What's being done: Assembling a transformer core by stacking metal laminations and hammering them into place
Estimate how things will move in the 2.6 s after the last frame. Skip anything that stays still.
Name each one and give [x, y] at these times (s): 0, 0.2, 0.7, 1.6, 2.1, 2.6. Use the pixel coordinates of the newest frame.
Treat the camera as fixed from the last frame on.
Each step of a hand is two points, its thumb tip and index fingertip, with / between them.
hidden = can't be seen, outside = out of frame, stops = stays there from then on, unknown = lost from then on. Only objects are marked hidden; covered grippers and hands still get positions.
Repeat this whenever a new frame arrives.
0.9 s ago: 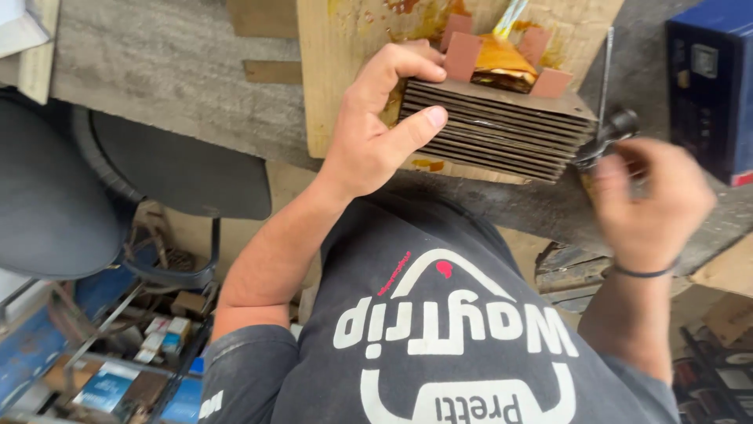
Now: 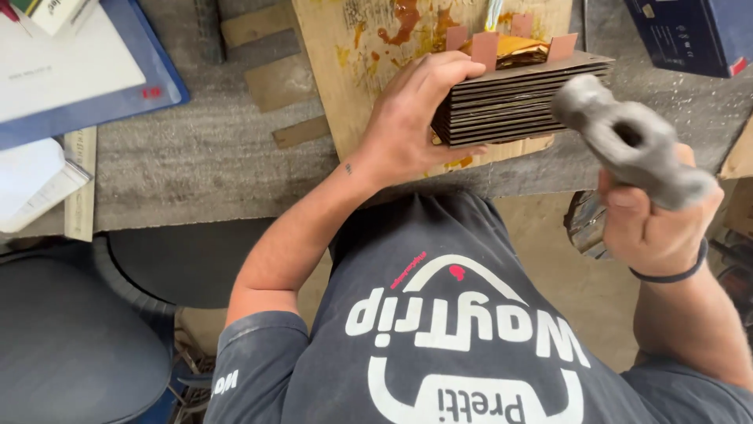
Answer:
ball-peen hammer: [629, 139] [561, 120] [584, 120] [641, 164] [568, 144] [605, 165]
left hand: [486, 146]/[478, 72] [482, 146]/[478, 70] [481, 146]/[481, 72] [487, 140]/[474, 69] [479, 145]/[475, 68] [287, 117]/[266, 75]
right hand: [612, 187]/[609, 140] [588, 171]/[586, 148] [601, 159]/[608, 140] [622, 162]/[614, 143] [595, 171]/[596, 159] [605, 172]/[596, 155]

